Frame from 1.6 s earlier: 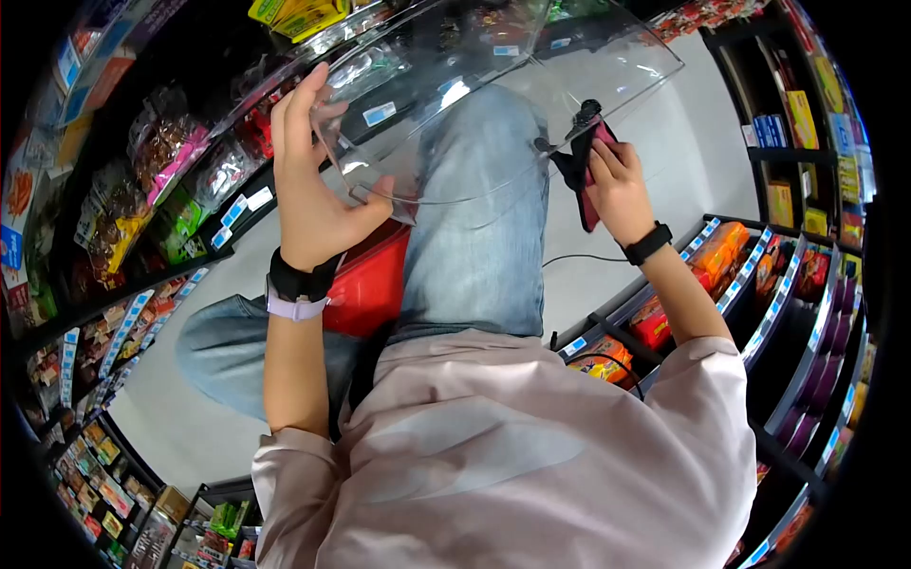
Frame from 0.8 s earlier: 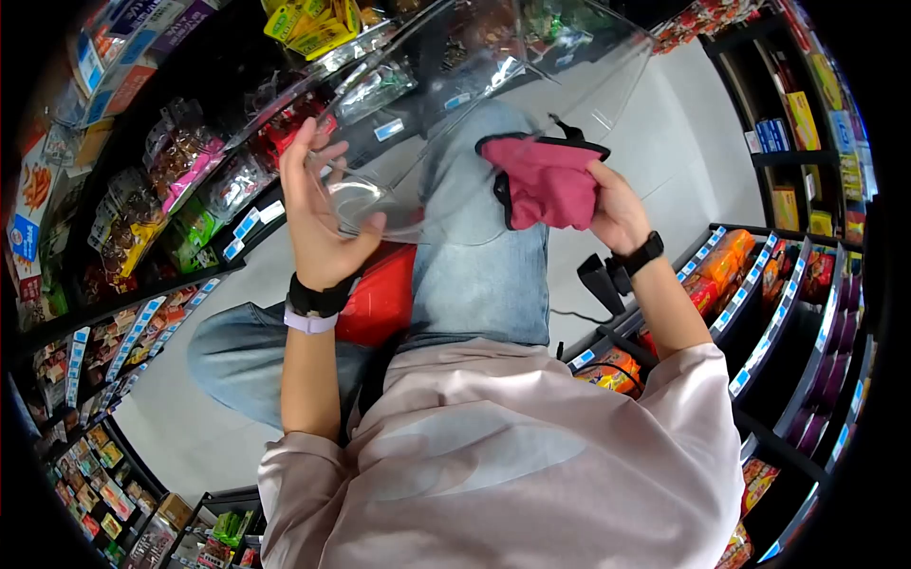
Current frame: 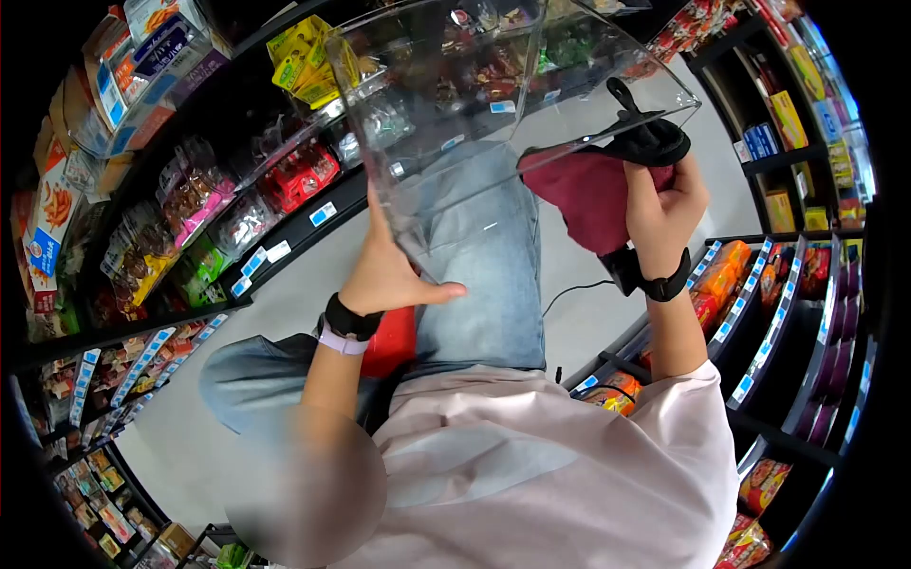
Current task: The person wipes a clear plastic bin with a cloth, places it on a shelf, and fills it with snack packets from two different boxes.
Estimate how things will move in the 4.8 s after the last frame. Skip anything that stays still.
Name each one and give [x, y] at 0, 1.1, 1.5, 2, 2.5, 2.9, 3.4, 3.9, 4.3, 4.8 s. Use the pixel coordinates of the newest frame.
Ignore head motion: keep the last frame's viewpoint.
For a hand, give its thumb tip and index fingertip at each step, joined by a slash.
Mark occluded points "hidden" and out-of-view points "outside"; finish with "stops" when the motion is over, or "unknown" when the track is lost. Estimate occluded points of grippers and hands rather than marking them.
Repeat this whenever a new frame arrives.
clear plastic bin: [498, 121] [473, 121] [462, 142] [538, 156] [546, 161] [549, 165] [553, 167] [524, 161] [563, 175] [572, 174]
maroon and black cloth: [605, 178] [586, 270] [603, 259] [500, 157] [462, 172] [475, 216] [503, 173] [496, 224] [477, 242] [472, 264]
left hand: [463, 281]/[377, 152] [440, 268]/[362, 139] [422, 293]/[360, 166] [476, 316]/[396, 157] [473, 321]/[404, 171] [477, 319]/[410, 161] [484, 321]/[417, 174] [468, 325]/[413, 182] [487, 352]/[428, 193] [474, 342]/[427, 177]
right hand: [634, 150]/[640, 129] [602, 278]/[599, 262] [632, 280]/[643, 221] [491, 148]/[502, 98] [462, 197]/[434, 152] [480, 242]/[454, 205] [495, 136]/[522, 82] [505, 217]/[530, 195] [457, 237]/[466, 227] [468, 309]/[450, 275]

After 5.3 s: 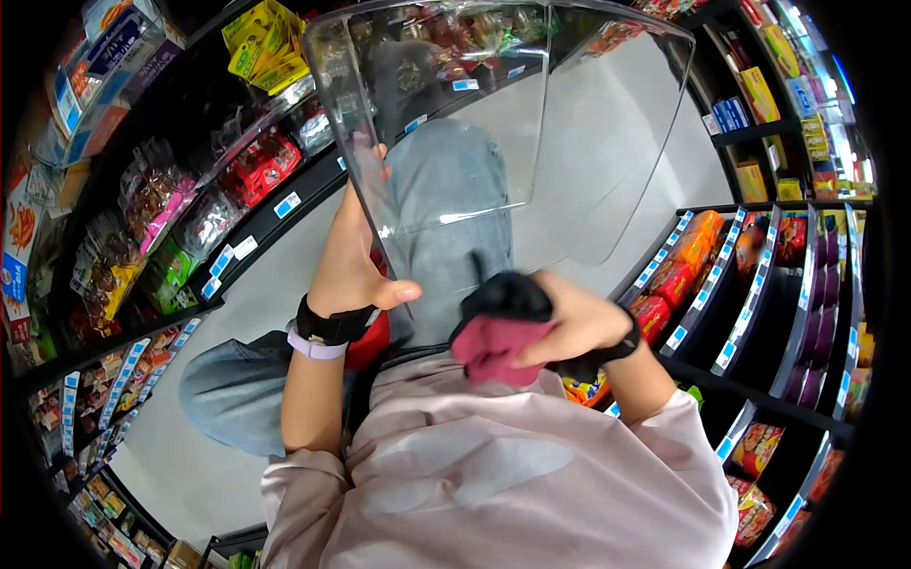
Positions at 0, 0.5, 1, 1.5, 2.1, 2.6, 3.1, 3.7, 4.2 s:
clear plastic bin: [498, 135] [516, 148] [572, 185] [549, 150] [307, 230] [223, 329] [194, 329] [199, 320] [203, 316]
maroon and black cloth: [501, 327] [430, 235] [506, 208] [558, 309] [593, 194] [325, 166] [191, 175] [227, 178] [211, 187]
left hand: [430, 289]/[371, 141] [446, 309]/[374, 149] [492, 335]/[444, 167] [477, 324]/[411, 157] [251, 353]/[245, 271] [194, 427]/[213, 365] [191, 426]/[197, 366] [196, 406]/[203, 358] [195, 396]/[206, 353]
right hand: [517, 351]/[492, 315] [436, 276]/[433, 240] [506, 235]/[512, 231] [557, 309]/[569, 304] [614, 206]/[614, 186] [357, 146]/[326, 89] [193, 146]/[181, 127] [222, 149]/[212, 133] unknown

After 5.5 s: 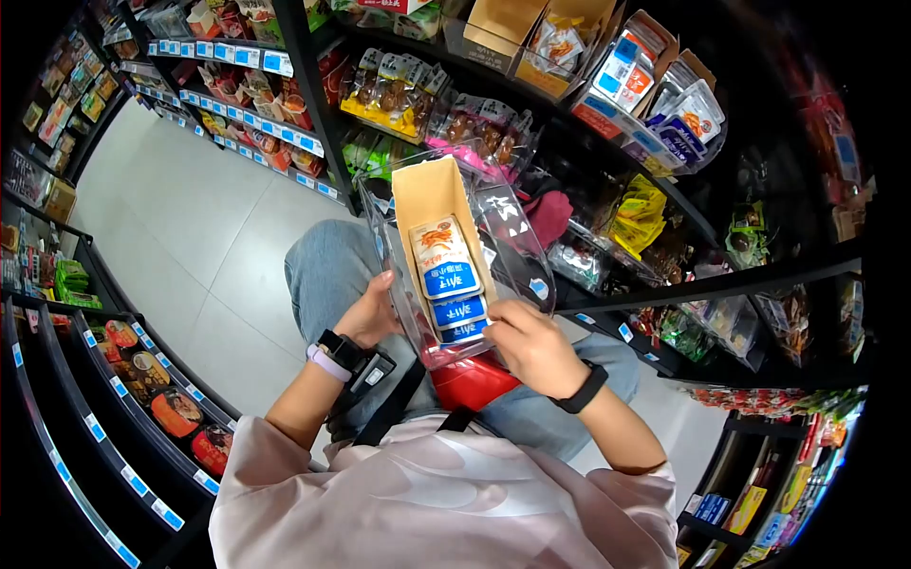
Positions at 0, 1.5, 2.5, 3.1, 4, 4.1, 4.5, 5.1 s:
clear plastic bin: [458, 256] [439, 246] [433, 248] [445, 257] [466, 260] [473, 262] [507, 282] [661, 319]
cardboard box of blue snack packets: [441, 256] [430, 281] [426, 281] [432, 286] [435, 283] [440, 283] [461, 305] [605, 324]
cardboard box of red snack packets: [391, 10] [391, 10] outside [497, 252] [498, 266] [502, 266] [526, 299] [661, 347]
left hand: [387, 266]/[406, 262] [388, 271]/[398, 250] [392, 267]/[391, 251] [397, 266]/[417, 261] [393, 269]/[422, 266] [391, 270]/[419, 263] [423, 300]/[439, 275] [547, 327]/[544, 290]
right hand: [501, 338]/[496, 330] [416, 14]/outside [491, 56]/[497, 29] [553, 328]/[556, 317] [526, 347]/[557, 318] [516, 340]/[514, 335] [497, 354]/[480, 375] [619, 411]/[601, 423]

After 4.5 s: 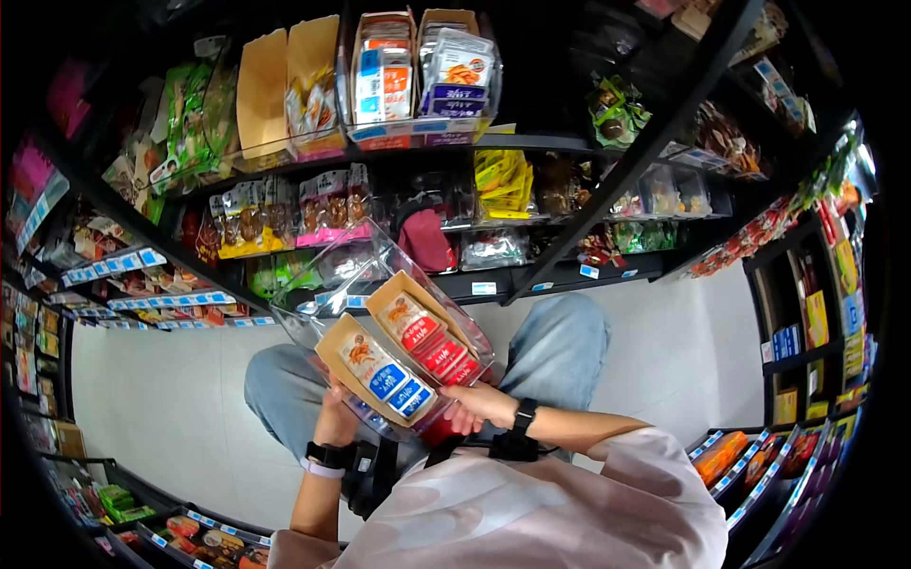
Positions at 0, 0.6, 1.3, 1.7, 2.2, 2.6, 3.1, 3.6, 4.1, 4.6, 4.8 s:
clear plastic bin: [387, 334] [532, 280] [590, 239] [588, 202] [571, 118] [549, 81] stops
cardboard box of blue snack packets: [374, 370] [506, 310] [549, 262] [542, 219] [535, 110] [521, 71] stops
cardboard box of red snack packets: [426, 331] [572, 295] [620, 263] [616, 227] [600, 113] [573, 66] [575, 67] stops
blue and white price label strip: [369, 85] [369, 85] [369, 85] [369, 85] [369, 85] [369, 85] [369, 85] [369, 85] [367, 83] [364, 61] [384, 26]
left hand: [334, 386]/[350, 354] [435, 353]/[431, 316] [378, 341]/[390, 335] [383, 340]/[394, 334] [391, 337]/[401, 332] [383, 333]/[391, 327] [391, 334]/[399, 328] stops
right hand: [442, 386]/[444, 409] [576, 373]/[564, 394] [621, 338]/[603, 364] [617, 295]/[597, 322] [602, 162]/[588, 175] [563, 109]/[556, 115] [573, 105]/[555, 122] [412, 126]/[411, 125] [368, 83]/[379, 80] [380, 56]/[385, 60] [398, 34]/[405, 30]

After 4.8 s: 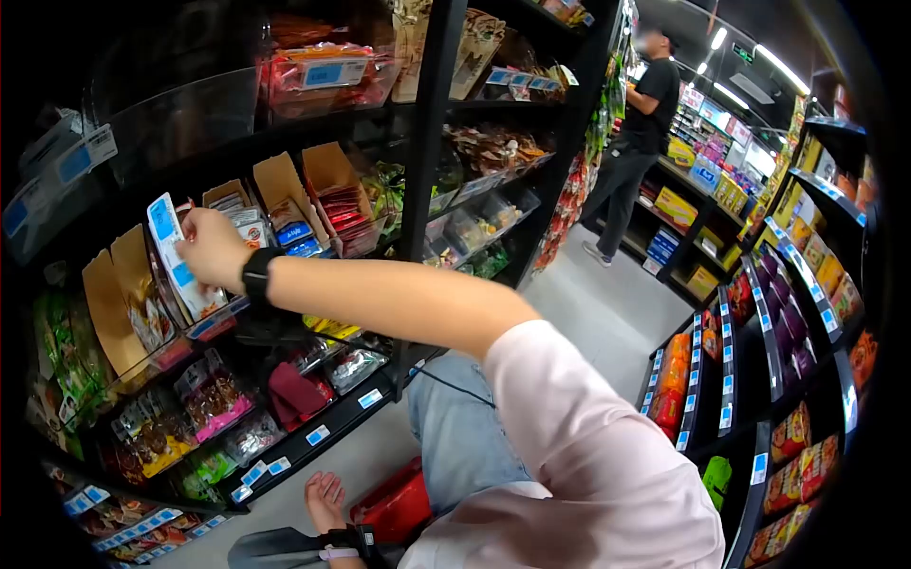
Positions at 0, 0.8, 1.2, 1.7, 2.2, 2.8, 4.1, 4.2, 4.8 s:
blue and white price label strip: [171, 245] [332, 231] [330, 248] [322, 260] [323, 260] [311, 275] stops
right hand: [182, 246]/[187, 239] [347, 219]/[343, 212] [342, 233]/[337, 230] [348, 241]/[339, 238] [353, 240]/[342, 235] [248, 311]/[229, 304] [213, 322]/[219, 314] [217, 316]/[218, 307] [240, 267]/[232, 240]

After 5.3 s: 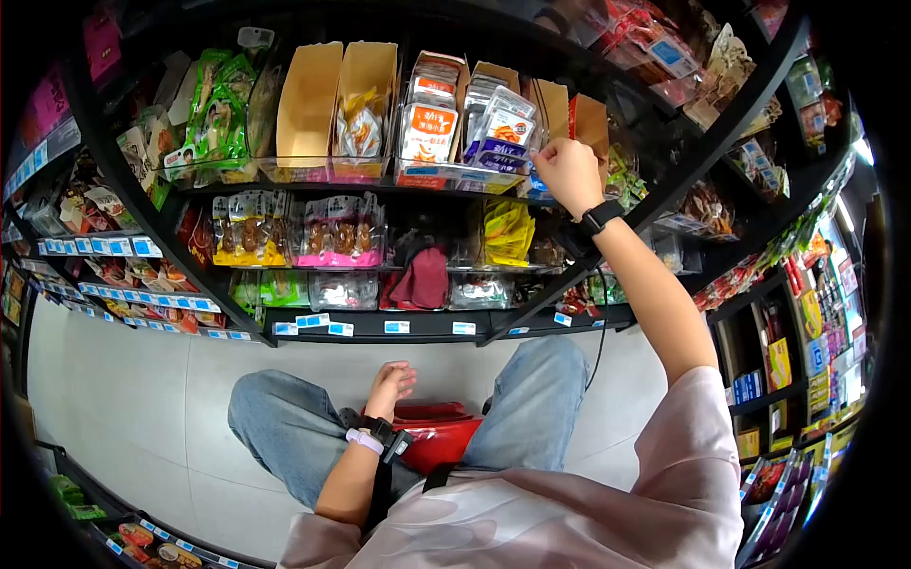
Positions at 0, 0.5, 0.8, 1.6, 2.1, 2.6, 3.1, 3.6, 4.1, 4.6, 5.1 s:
right hand: [534, 152]/[548, 157] [516, 160]/[495, 177] [510, 160]/[489, 158] [521, 153]/[500, 151] [515, 159]/[491, 160] [548, 331]/[531, 330] [586, 374]/[579, 369] [601, 371]/[594, 368] [601, 371]/[597, 369] [621, 275]/[611, 264] [454, 84]/[451, 54]

